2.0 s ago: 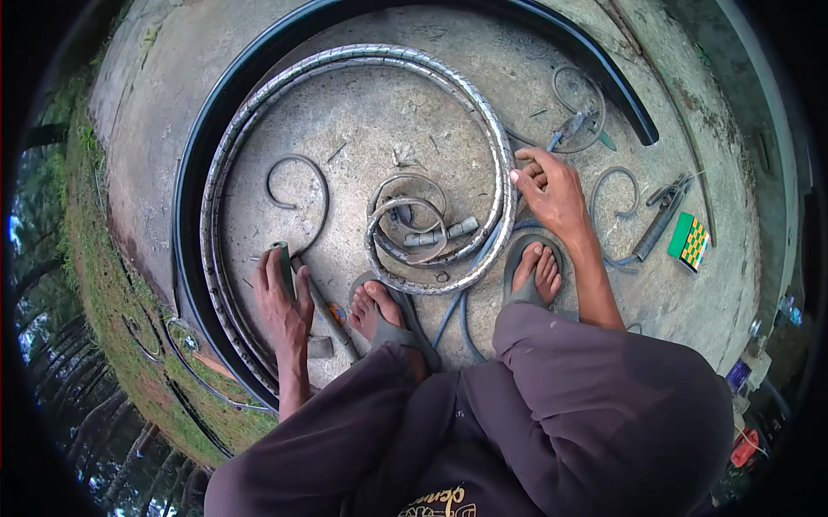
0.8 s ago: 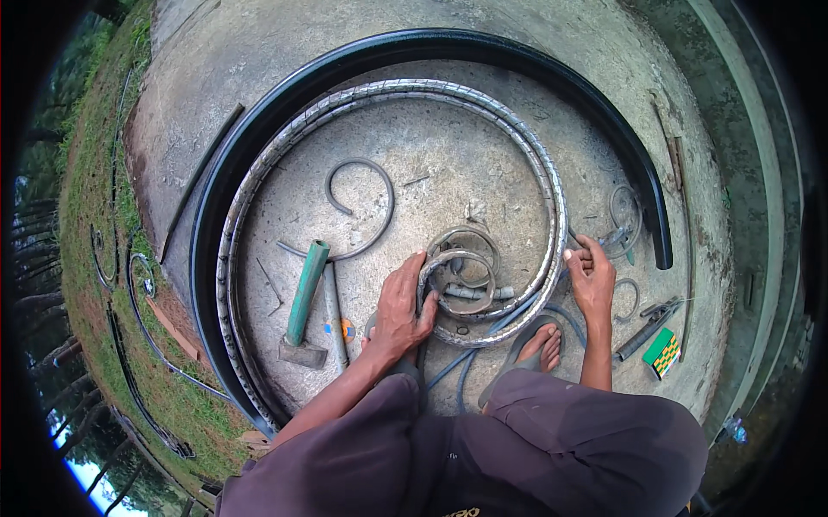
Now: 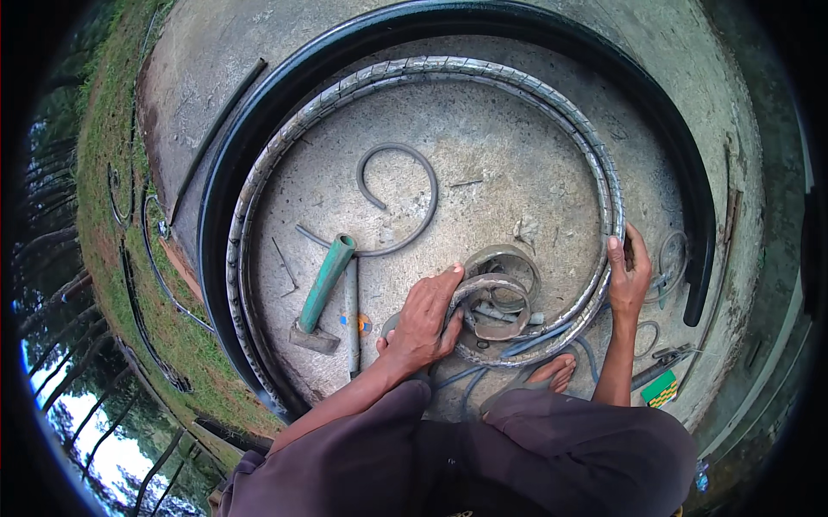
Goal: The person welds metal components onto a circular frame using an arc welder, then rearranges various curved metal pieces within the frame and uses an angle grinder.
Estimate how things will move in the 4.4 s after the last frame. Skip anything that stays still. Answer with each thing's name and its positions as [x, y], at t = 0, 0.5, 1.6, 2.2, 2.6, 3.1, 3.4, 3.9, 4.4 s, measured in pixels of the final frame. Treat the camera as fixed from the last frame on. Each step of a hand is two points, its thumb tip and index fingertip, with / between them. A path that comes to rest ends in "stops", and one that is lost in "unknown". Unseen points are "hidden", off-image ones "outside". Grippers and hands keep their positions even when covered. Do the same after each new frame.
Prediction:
large notched silver spiral tube: [433, 65] [424, 78] [436, 77] [443, 70] [478, 72] [552, 99] [576, 117] [574, 121] [544, 98]
left hand: [456, 313]/[460, 269] [455, 323]/[460, 275] [456, 320]/[458, 276] [453, 316]/[458, 271] [453, 314]/[450, 271] [471, 318]/[489, 283] [461, 337]/[489, 305] [482, 294]/[504, 250] [463, 284]/[492, 268]
right hand: [613, 237]/[622, 225] [610, 238]/[618, 227] [606, 238]/[615, 229] [605, 233]/[612, 227] [610, 234]/[616, 225] [618, 273]/[625, 262] [619, 288]/[629, 277] [581, 253]/[609, 235] [589, 267]/[614, 248]

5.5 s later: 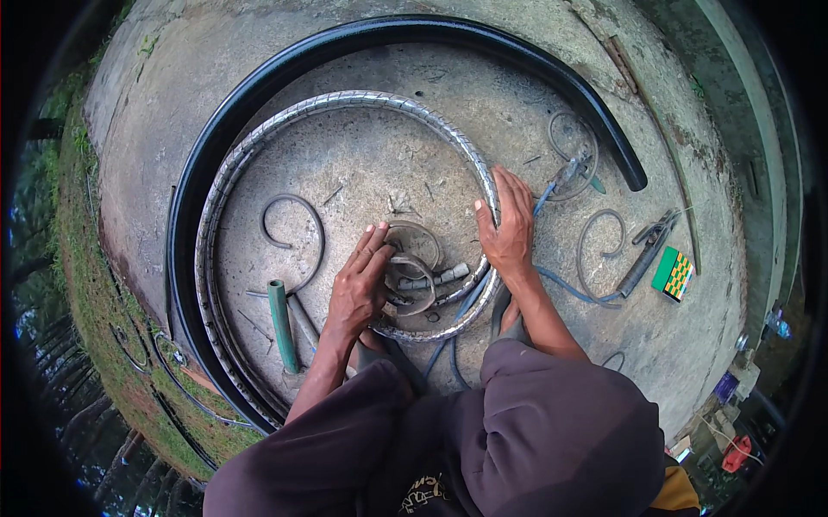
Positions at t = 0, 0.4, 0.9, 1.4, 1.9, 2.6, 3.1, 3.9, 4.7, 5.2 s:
large notched silver spiral tube: [356, 98] [309, 108] [238, 199] [268, 223] [275, 187] [385, 102] stops
small curled metal rod with long tail: [294, 243] [294, 243] [294, 243] [294, 243] [294, 243] [294, 243] [455, 211] [448, 229] [460, 182] [460, 182]
angle grinder: hidden hidden hidden hidden hidden hidden [615, 416] [615, 416] [615, 416] [591, 411]
left hand: [377, 273]/[391, 250] [378, 274]/[389, 248] [413, 261]/[415, 238] [433, 252]/[430, 230] [424, 258]/[423, 232] [307, 221]/[273, 187] [421, 259]/[424, 229] [379, 234]/[380, 230] [368, 171]/[381, 159] [451, 247]/[470, 225]
right hand: [482, 202]/[498, 169] [481, 198]/[494, 166] [504, 190]/[517, 161] [519, 184]/[533, 156] [516, 200]/[529, 165] [548, 270]/[560, 245] [597, 238]/[552, 220] [455, 258]/[463, 265] [597, 393]/[612, 393] [558, 420]/[580, 427]

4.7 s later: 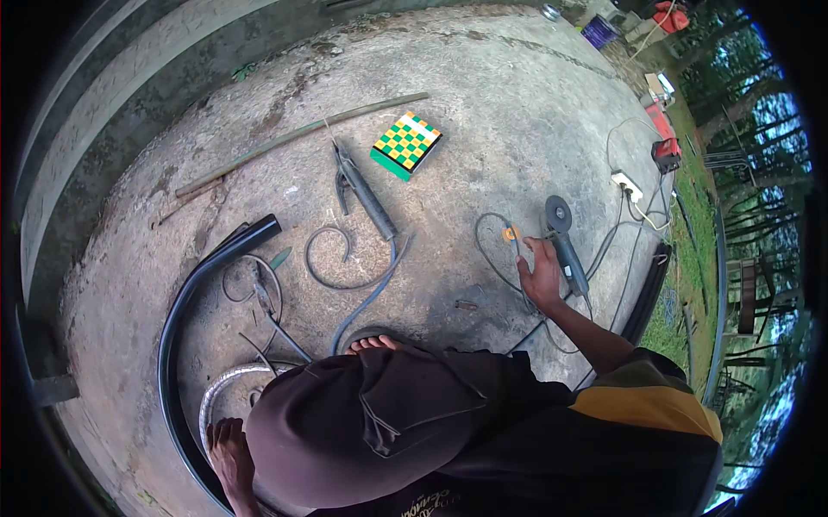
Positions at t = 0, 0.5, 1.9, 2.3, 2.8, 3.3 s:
small curled metal rod with long tail: [263, 352] [263, 352] [263, 352] [263, 352] [263, 352] [288, 371]
angle grinder: [565, 243] [562, 243] [263, 455] [249, 356] [274, 338] [285, 235]
left hand: [241, 435]/[237, 424] [280, 422]/[273, 403] [290, 445]/[287, 427] [345, 403]/[311, 381] [368, 385]/[343, 359] [318, 412]/[265, 393]
right hand: [518, 263]/[524, 245] [560, 283]/[579, 256] [272, 434]/[281, 437] [257, 365]/[258, 356] [287, 298]/[275, 338] [286, 258]/[281, 222]

